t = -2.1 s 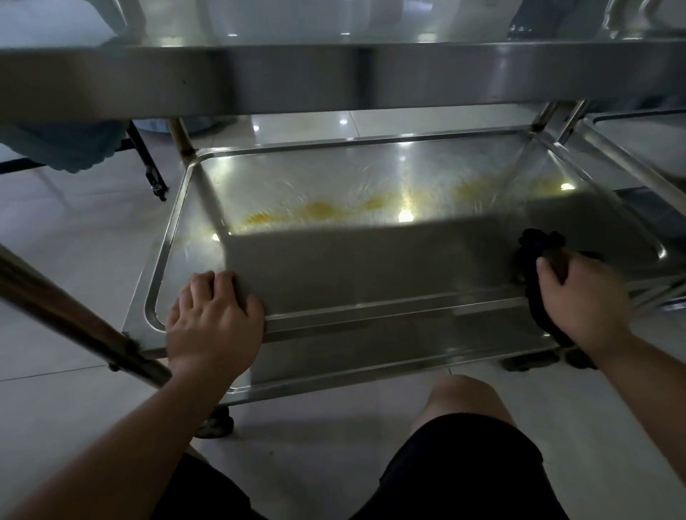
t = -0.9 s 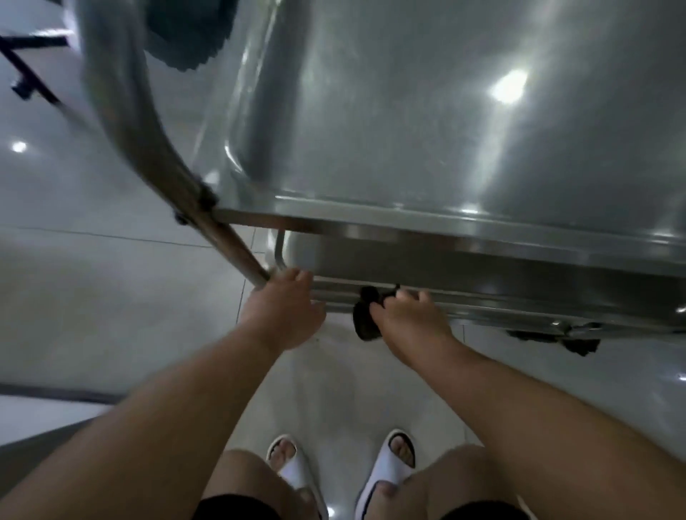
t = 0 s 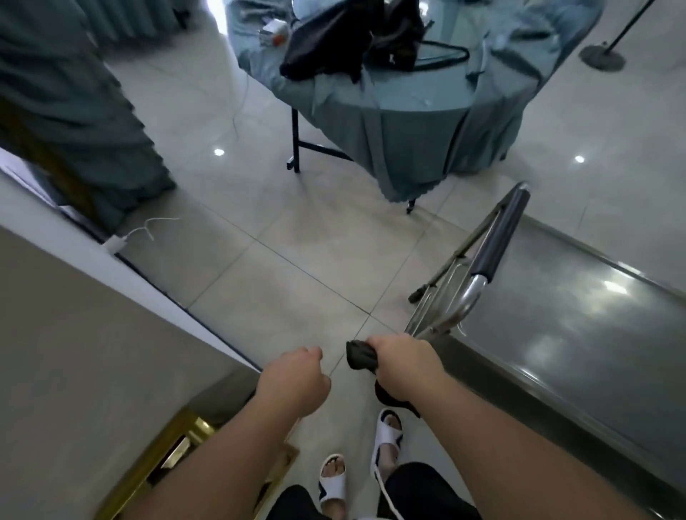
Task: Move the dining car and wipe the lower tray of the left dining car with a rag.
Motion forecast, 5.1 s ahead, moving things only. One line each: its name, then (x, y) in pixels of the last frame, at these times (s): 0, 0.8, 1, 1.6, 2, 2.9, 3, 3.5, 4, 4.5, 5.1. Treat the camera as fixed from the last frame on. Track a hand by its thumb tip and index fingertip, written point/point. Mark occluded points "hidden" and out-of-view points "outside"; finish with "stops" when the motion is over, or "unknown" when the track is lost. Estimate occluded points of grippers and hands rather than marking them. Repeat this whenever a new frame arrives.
black rag: (368, 362) (416, 227) (421, 196) (487, 137) (550, 119) (677, 164) outside outside outside outside outside
left hand: (323, 370)/(318, 353) (354, 206)/(354, 207) (361, 159)/(364, 160) (451, 94)/(450, 94) (509, 79)/(509, 82) (676, 113)/(684, 121) outside outside outside outside outside
right hand: (380, 359)/(370, 351) (428, 221)/(416, 216) (432, 193)/(426, 187) (495, 134)/(494, 130) (564, 118)/(559, 116) outside outside outside outside outside outside

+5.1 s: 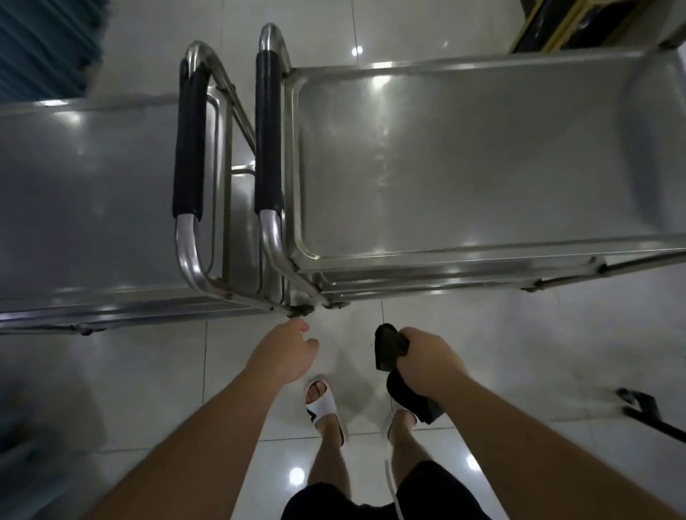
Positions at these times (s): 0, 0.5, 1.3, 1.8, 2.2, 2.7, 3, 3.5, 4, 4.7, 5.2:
black rag: (397, 365) (371, 309) (319, 263) (432, 234) (334, 231) (405, 196) (320, 223) (340, 196) (321, 254) (419, 245) (483, 241)
left hand: (311, 339)/(305, 323) (320, 304)/(314, 298) (310, 274)/(310, 278) (312, 275)/(312, 281) (311, 274)/(313, 283) (313, 276)/(314, 284) (311, 275)/(316, 286) (311, 275)/(313, 286) (314, 276)/(312, 283) (345, 310)/(343, 308) (434, 265)/(431, 255)
right hand: (407, 356)/(400, 352) (378, 304)/(372, 294) (317, 286)/(307, 273) (427, 236)/(437, 221) (336, 245)/(331, 230) (397, 200)/(402, 191) (322, 233)/(314, 220) (336, 204)/(332, 190) (322, 266)/(311, 252) (411, 253)/(412, 235) (480, 250)/(480, 233)

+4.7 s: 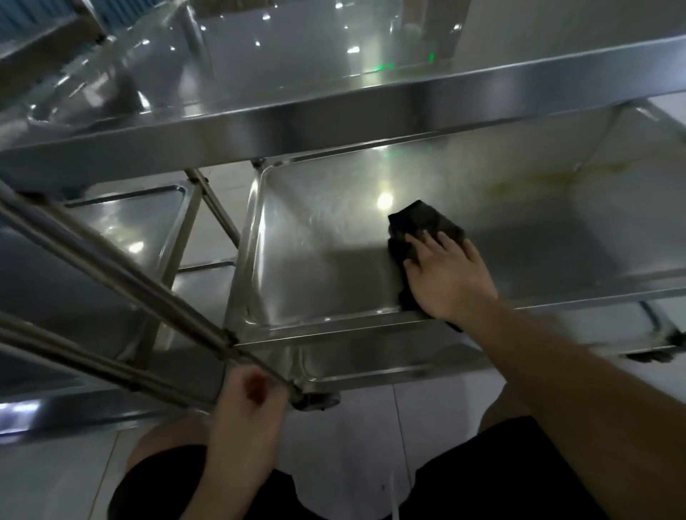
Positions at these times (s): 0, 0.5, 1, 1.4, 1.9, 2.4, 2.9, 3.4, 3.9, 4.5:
black rag: (422, 244) (546, 229) (526, 233) outside (592, 204) (506, 175) (682, 162) (483, 207) (588, 186) (495, 214)
left hand: (281, 382)/(271, 374) (456, 270)/(446, 254) (485, 242)/(460, 223) (492, 245)/(462, 225) (492, 247)/(462, 227) (498, 247)/(463, 227) (496, 249)/(461, 227) (480, 254)/(462, 233) (358, 277)/(331, 260) (352, 284)/(329, 262)
right hand: (408, 258)/(408, 232) (545, 243)/(535, 218) (538, 251)/(516, 227) outside (609, 224)/(587, 201) (509, 192)/(499, 182) (672, 166)/outside (497, 227)/(479, 205) (569, 194)/(582, 176) (501, 228)/(500, 205)

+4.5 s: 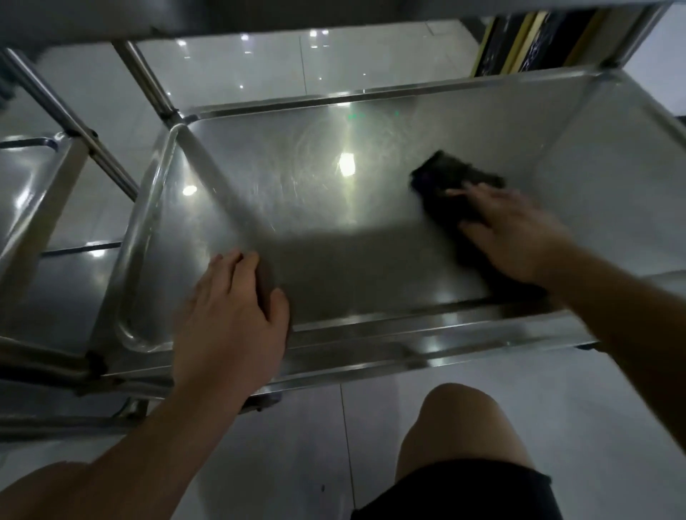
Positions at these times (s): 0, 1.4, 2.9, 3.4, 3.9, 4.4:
black rag: (459, 202) (475, 221) (304, 454) (247, 340) (310, 338) (275, 299)
left hand: (277, 288)/(251, 257) (286, 285)/(255, 246) (233, 434)/(236, 396) (217, 388)/(203, 386) (206, 375)/(204, 386) (207, 379)/(205, 390)
right hand: (465, 219)/(466, 190) (445, 232)/(476, 204) (304, 461)/(293, 444) (242, 336)/(254, 329) (315, 362)/(312, 333) (259, 326)/(269, 295)

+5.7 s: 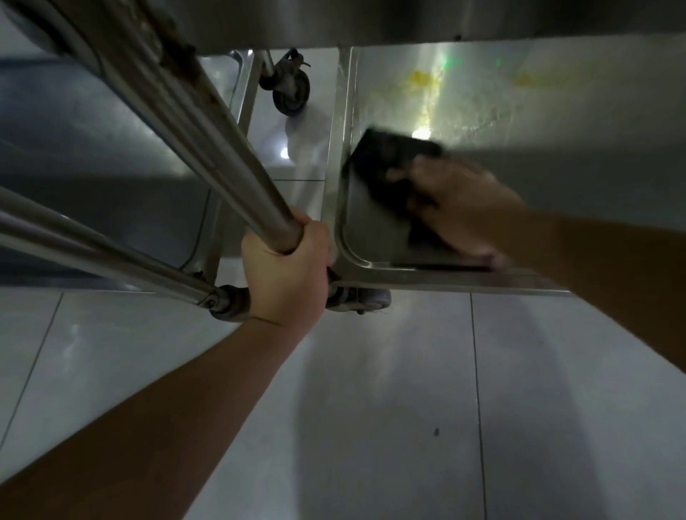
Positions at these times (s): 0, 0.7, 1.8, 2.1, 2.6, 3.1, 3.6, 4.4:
black rag: (397, 177) (382, 229) (666, 203) outside outside outside outside (524, 173)
left hand: (318, 228)/(319, 245) (312, 229)/(321, 238) (573, 291)/(566, 266) outside/(644, 241) (685, 276)/(641, 226) (680, 277)/(645, 226) (677, 280)/(637, 232) (473, 256)/(433, 219)
right hand: (409, 198)/(397, 175) (399, 267)/(379, 233) (655, 243)/(637, 204) outside outside outside outside (522, 207)/(504, 171)

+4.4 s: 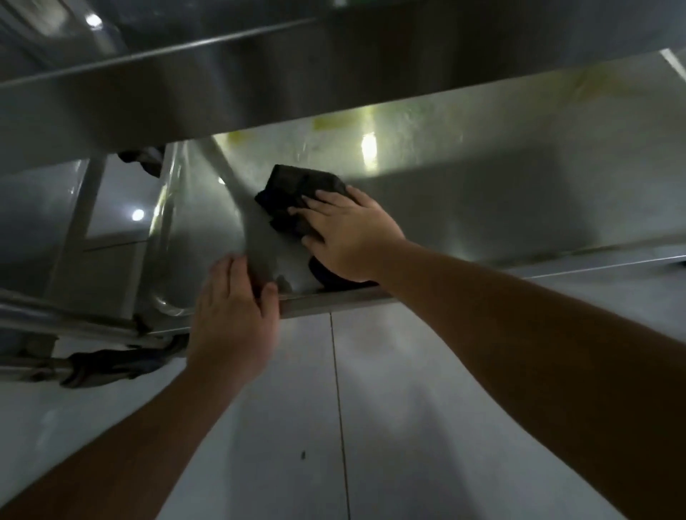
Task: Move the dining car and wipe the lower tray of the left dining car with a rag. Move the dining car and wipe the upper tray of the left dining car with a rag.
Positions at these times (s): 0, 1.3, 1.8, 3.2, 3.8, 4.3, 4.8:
black rag: (307, 206) (286, 173) (417, 188) outside (506, 294) outside hidden
left hand: (270, 287)/(239, 259) (238, 289)/(206, 262) (237, 286)/(203, 262) (450, 273)/(424, 236) (458, 273)/(428, 231) outside unknown
right hand: (306, 236)/(297, 206) (268, 212)/(279, 175) (425, 219)/(414, 189) (664, 204)/outside (526, 337)/(514, 301) outside unknown

